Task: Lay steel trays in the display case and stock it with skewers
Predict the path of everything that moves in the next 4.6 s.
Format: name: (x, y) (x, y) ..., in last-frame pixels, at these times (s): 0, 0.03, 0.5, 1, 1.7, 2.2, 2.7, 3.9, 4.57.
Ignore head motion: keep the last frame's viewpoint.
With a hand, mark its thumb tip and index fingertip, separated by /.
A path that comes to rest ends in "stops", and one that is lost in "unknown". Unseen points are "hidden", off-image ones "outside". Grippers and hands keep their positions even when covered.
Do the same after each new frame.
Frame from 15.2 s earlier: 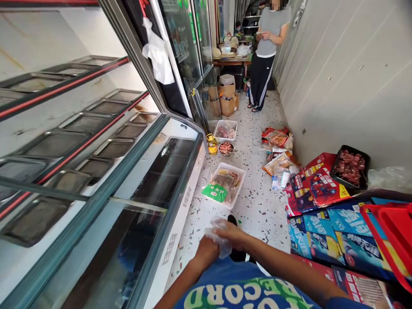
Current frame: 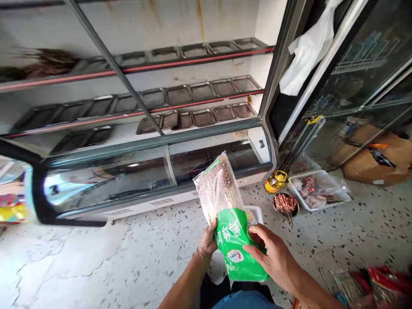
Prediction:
green and clear packet of skewers: (229, 219) (228, 221) (190, 221) (75, 221) outside outside outside outside outside
left hand: (218, 218)/(224, 219) (217, 219)/(223, 219) (177, 223)/(188, 214) (42, 241)/(68, 228) outside outside outside outside outside
right hand: (246, 240)/(246, 235) (245, 243)/(244, 237) (220, 235)/(220, 236) unknown

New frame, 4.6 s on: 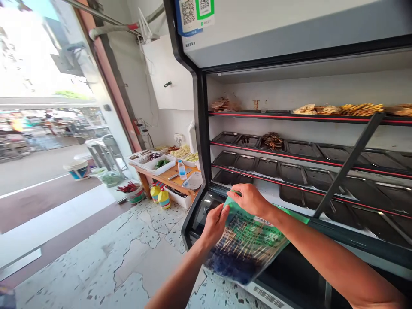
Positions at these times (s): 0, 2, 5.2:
green and clear packet of skewers: (248, 240) (182, 212) (212, 198)
left hand: (229, 206)/(228, 217) (167, 209)/(173, 214) (176, 207)/(182, 214)

